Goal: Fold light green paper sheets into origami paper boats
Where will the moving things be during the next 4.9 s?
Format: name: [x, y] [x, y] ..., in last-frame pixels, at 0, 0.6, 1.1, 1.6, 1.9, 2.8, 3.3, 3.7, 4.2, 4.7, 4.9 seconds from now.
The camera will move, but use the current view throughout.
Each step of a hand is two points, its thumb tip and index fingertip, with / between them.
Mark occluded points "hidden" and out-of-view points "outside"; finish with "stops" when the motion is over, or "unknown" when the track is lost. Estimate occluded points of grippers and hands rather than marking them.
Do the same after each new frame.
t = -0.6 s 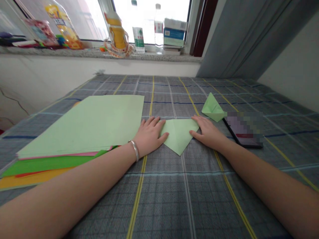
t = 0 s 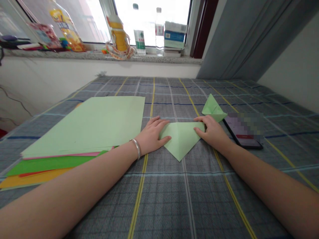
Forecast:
partly folded light green paper sheet: [180, 137] [180, 137] [180, 137] [180, 137] [181, 137] [180, 131] [184, 135] [187, 135] [184, 133] [182, 146] [182, 146]
left hand: [170, 138]/[169, 123] [170, 138]/[171, 124] [169, 137]/[175, 122] [169, 136]/[173, 123] [176, 147]/[180, 131] [165, 133]/[165, 140] [164, 132]/[164, 137] [164, 127]/[172, 130] [168, 133]/[170, 124] [168, 127]/[169, 130] [169, 127]/[170, 126]
right hand: [196, 128]/[194, 121] [191, 132]/[190, 125] [189, 135]/[189, 124] [190, 132]/[189, 123] [190, 132]/[189, 124] [198, 126]/[196, 121] [196, 126]/[194, 120] [195, 129]/[193, 127] [196, 128]/[193, 127] [194, 134]/[187, 128] [194, 133]/[189, 132]

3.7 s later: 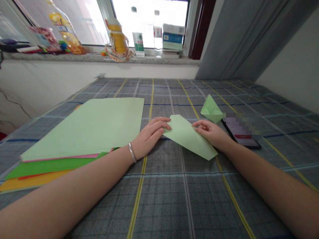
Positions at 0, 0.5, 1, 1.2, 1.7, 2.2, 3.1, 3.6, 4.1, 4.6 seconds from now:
partly folded light green paper sheet: [185, 136] [183, 134] [181, 147] [181, 147] [181, 148] [176, 147] [174, 143] [175, 143] [178, 142] [178, 143]
left hand: [163, 128]/[170, 131] [167, 134]/[169, 125] [167, 129]/[168, 131] [168, 128]/[169, 127] [168, 136]/[166, 119] [168, 133]/[167, 124] [166, 139]/[173, 129] [165, 138]/[170, 128] [174, 152]/[178, 141] [176, 163]/[185, 143]
right hand: [194, 130]/[192, 127] [195, 128]/[192, 128] [193, 135]/[186, 129] [193, 134]/[188, 132] [196, 132]/[195, 134] [196, 148]/[192, 151] [189, 154]/[188, 149] [187, 158]/[187, 151] [191, 157]/[186, 149] [191, 159]/[184, 150]

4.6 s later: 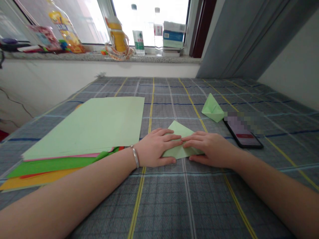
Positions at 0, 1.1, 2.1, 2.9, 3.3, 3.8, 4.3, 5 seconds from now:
left hand: [176, 162]/[186, 142] [175, 153]/[181, 144] [162, 151]/[160, 156] [171, 142]/[162, 141] [170, 140]/[163, 140] [172, 141]/[174, 138] [178, 158]/[188, 143] unknown
right hand: [192, 158]/[185, 150] [193, 142]/[192, 144] [195, 142]/[197, 144] [192, 137]/[195, 138] [190, 135]/[192, 135] [189, 134]/[192, 135] [193, 132]/[196, 133] [202, 135]/[210, 136]

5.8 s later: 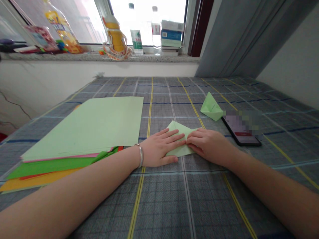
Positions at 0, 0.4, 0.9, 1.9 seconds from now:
right hand: [190, 145]/[189, 146] [190, 145]/[186, 145] [194, 143]/[195, 145] [207, 133]/[205, 134]

